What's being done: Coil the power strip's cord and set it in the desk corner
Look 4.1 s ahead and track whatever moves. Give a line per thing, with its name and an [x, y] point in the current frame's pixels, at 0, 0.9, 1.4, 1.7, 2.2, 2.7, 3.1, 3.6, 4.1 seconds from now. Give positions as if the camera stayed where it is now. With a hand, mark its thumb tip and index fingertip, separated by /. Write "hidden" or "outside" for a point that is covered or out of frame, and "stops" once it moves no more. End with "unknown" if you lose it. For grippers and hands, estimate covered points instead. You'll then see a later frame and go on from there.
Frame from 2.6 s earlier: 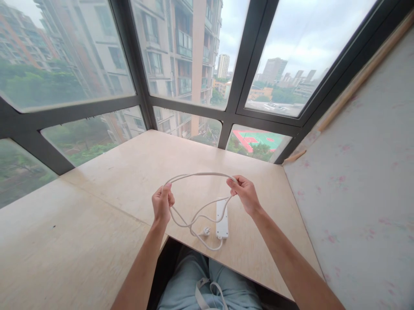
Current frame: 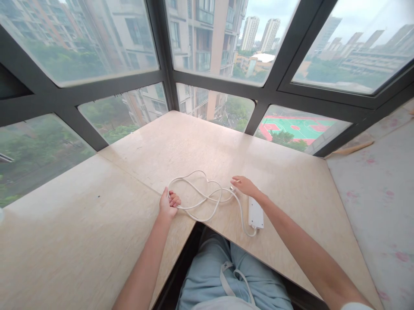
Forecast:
white power strip with cord: [256, 212] [254, 209] [253, 206] [255, 205] [256, 204] [269, 204] [286, 205] [294, 202] [300, 198]
left hand: [168, 188]/[171, 193] [169, 201]/[170, 200] [178, 214]/[177, 218] [171, 203]/[159, 205] [191, 189]/[193, 182] [198, 186]/[198, 184] [197, 185]/[202, 190] [189, 188]/[193, 193] [183, 198]/[187, 202]
right hand: [231, 182]/[230, 180] [233, 187]/[233, 191] [232, 185]/[232, 187] [229, 188]/[226, 182] [205, 227]/[207, 213] [240, 224]/[244, 217] [260, 217]/[252, 208] [278, 216]/[276, 215] [289, 199]/[297, 192]

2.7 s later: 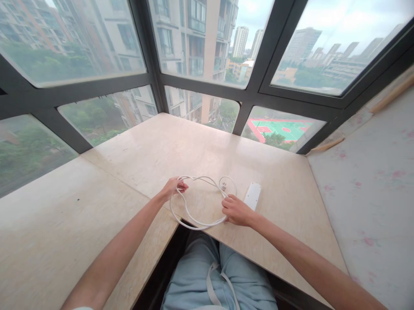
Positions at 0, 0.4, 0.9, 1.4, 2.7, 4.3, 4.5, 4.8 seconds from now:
white power strip with cord: [251, 199] [266, 200] [273, 196] [278, 192] [242, 153] [185, 207] [187, 226] [184, 226]
left hand: [183, 185]/[183, 183] [181, 184]/[185, 188] [172, 187]/[175, 191] [167, 197]/[170, 201] [185, 197]/[184, 207] unknown
right hand: [224, 220]/[228, 214] [242, 213]/[234, 204] [261, 211]/[259, 211] [271, 194]/[279, 187] [256, 157]/[243, 147] [195, 196]/[190, 196] [192, 212]/[185, 212] [191, 210]/[180, 212]

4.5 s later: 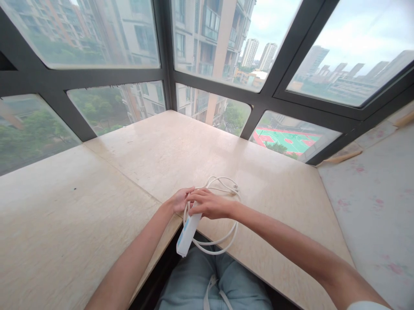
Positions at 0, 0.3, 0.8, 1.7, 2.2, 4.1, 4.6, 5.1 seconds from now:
white power strip with cord: [190, 229] [187, 228] [201, 221] [252, 230] [280, 235] [313, 227] [313, 230] [317, 222]
left hand: [197, 189]/[200, 191] [193, 184]/[199, 187] [190, 179]/[200, 188] [229, 208]/[226, 204] [258, 204]/[254, 203] [284, 181]/[272, 174] [284, 181]/[282, 180] [286, 182]/[287, 177]
right hand: [197, 214]/[190, 213] [196, 212]/[184, 213] [205, 197]/[191, 192] [273, 203]/[268, 206] [310, 202]/[304, 201] [310, 232]/[306, 216] [317, 239]/[303, 218] [326, 231]/[306, 213]

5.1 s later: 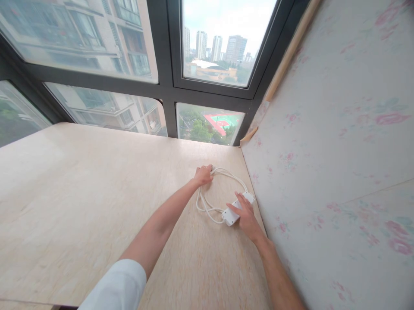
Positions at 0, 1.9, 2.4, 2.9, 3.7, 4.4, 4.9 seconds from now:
left hand: [210, 177]/[212, 171] [204, 195]/[200, 190] [207, 190]/[208, 186] [206, 187]/[204, 186] [215, 215]/[212, 210] [215, 216]/[214, 203] [182, 213]/[188, 207]
right hand: [243, 216]/[227, 205] [238, 223]/[243, 212] unknown

